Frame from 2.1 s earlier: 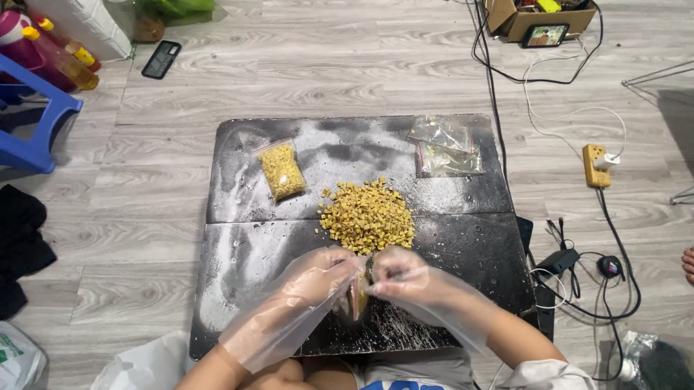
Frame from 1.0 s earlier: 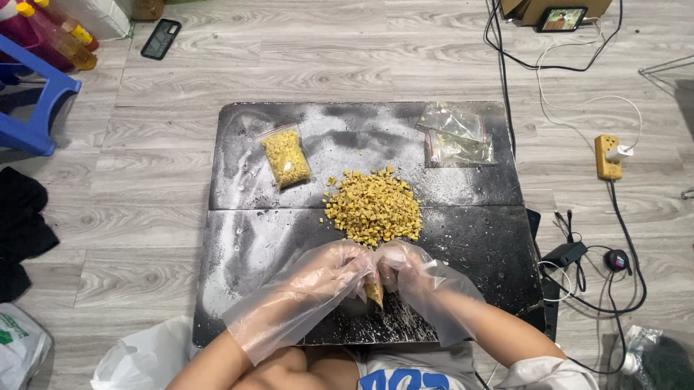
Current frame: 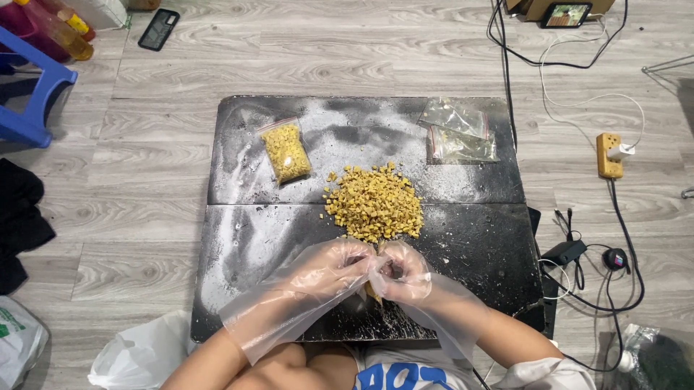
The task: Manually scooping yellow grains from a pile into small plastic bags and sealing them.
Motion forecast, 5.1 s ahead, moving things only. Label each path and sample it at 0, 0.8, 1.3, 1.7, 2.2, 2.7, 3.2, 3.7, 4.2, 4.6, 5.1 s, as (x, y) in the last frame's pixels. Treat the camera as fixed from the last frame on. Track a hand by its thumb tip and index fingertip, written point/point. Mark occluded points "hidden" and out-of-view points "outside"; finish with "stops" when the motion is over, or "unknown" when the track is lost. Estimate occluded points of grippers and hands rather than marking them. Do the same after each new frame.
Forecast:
left hand: (365, 262)/(368, 272) (373, 268)/(372, 272) (366, 255)/(377, 263) (376, 261)/(366, 277) (363, 257)/(371, 270) (373, 285)/(370, 279) (364, 300)/(377, 266) (369, 308)/(382, 260) (376, 292)/(380, 270) (379, 273)/(372, 281) (369, 253)/(372, 267)
right hand: (371, 280)/(384, 271) (377, 272)/(375, 253) (388, 263)/(381, 257) (397, 266)/(383, 255) (386, 247)/(376, 261) (394, 258)/(380, 255) (396, 265)/(394, 267) (379, 276)/(391, 270) (394, 248)/(388, 258) (402, 238)/(397, 262) (389, 246)/(388, 269)

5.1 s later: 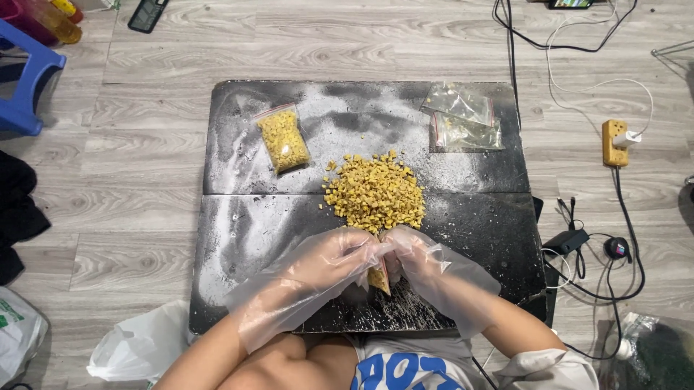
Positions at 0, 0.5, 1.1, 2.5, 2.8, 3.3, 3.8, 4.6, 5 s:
left hand: (370, 244)/(372, 259) (367, 248)/(369, 262) (376, 269)/(373, 270) (366, 247)/(369, 258) (362, 245)/(368, 251) (375, 243)/(373, 250) (378, 248)/(380, 239) (370, 245)/(377, 248) (368, 244)/(376, 237)
right hand: (389, 236)/(387, 259) (383, 239)/(385, 259) (391, 240)/(392, 236) (377, 259)/(379, 261) (389, 246)/(380, 254) (384, 251)/(384, 241) (381, 250)/(384, 238) (389, 257)/(393, 251) (390, 245)/(382, 250)

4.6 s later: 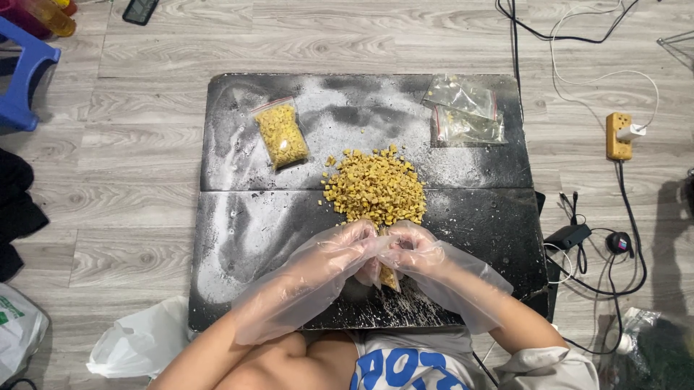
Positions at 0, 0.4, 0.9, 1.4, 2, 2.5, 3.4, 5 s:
small zip bag of yellow grains: (387, 271) (386, 268) (387, 269) (386, 270) (383, 268) (380, 267) (382, 268) (332, 335)
left hand: (370, 245)/(377, 247) (368, 243)/(377, 235) (376, 247)/(386, 233) (373, 247)/(380, 231) (372, 243)/(375, 240) (374, 254)/(361, 250) (375, 248)/(381, 246) (425, 259)/(419, 259)
right hand: (390, 256)/(394, 249) (390, 243)/(383, 248) (385, 243)/(379, 232) (390, 262)/(392, 252) (393, 234)/(379, 243) (396, 226)/(390, 250) (398, 233)/(386, 253) (514, 157)/(444, 83)

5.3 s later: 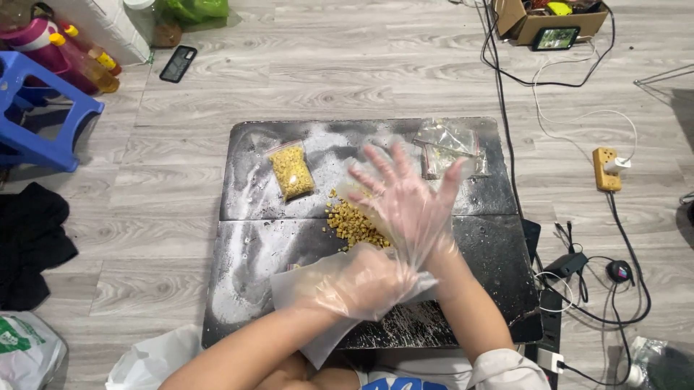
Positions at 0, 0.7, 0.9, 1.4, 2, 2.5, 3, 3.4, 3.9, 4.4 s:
small zip bag of yellow grains: (319, 283) (319, 283) (319, 283) (319, 283) (319, 283) (319, 283) (319, 283) (319, 283) (336, 279) (396, 274)
left hand: (419, 275)/(405, 286) (427, 298)/(387, 303) (334, 193)/(348, 181) (303, 152)/(269, 122) (258, 137)/(245, 115) (392, 241)/(378, 258) (400, 261)/(394, 269) (322, 254)/(310, 259) (311, 268)/(299, 293) (396, 309)/(376, 306)
right hand: (469, 163)/(394, 132) (442, 172)/(400, 147) (425, 191)/(385, 185) (291, 278)/(314, 290) (310, 255)/(308, 257) (379, 154)/(404, 125) (432, 171)/(382, 126) (351, 214)/(338, 206) (337, 302)/(321, 263) (362, 298)/(367, 262)

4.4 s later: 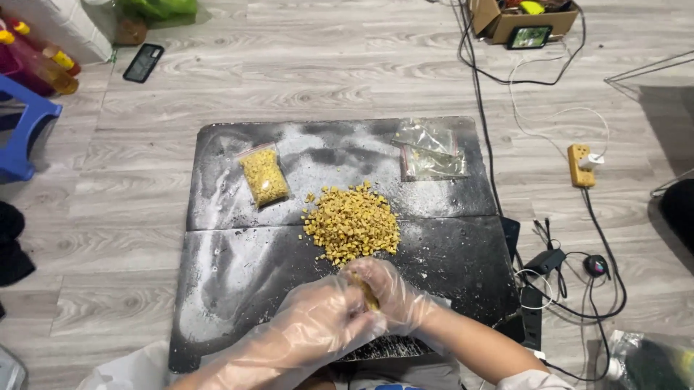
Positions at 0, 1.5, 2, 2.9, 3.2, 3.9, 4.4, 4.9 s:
small zip bag of yellow grains: (364, 295) (357, 280) (357, 271) (354, 265) (355, 266) (358, 270) (354, 263) (353, 260)
left hand: (375, 318)/(354, 316) (375, 321)/(360, 307) (376, 327)/(350, 309) (368, 297)/(370, 286) (373, 303)/(369, 293) (382, 319)/(364, 306) (387, 317)/(366, 303) (385, 316)/(371, 301)
right hand: (339, 309)/(343, 270) (386, 292)/(371, 266) (388, 278)/(382, 271) (385, 278)/(384, 275) (379, 277)/(383, 275) (374, 276)/(383, 275) (373, 289)/(377, 272) (359, 286)/(382, 277)

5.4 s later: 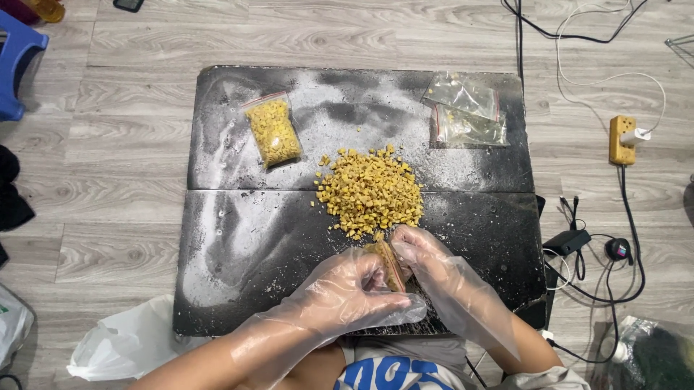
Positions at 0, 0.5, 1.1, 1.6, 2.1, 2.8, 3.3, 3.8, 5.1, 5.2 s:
left hand: (397, 302)/(379, 291) (386, 277)/(384, 260) (383, 271)/(384, 271) (377, 252)/(390, 277) (379, 249)/(384, 285) (384, 260)/(393, 275) (380, 262)/(391, 280) (381, 267)/(402, 266) (378, 265)/(401, 263) (376, 263)/(400, 265)
right hand: (404, 249)/(398, 227) (396, 248)/(386, 236) (395, 251)/(391, 250) (403, 260)/(393, 238) (393, 267)/(401, 263) (399, 251)/(391, 226) (392, 267)/(396, 239) (397, 255)/(389, 246) (398, 260)/(401, 262) (399, 261)/(398, 261)

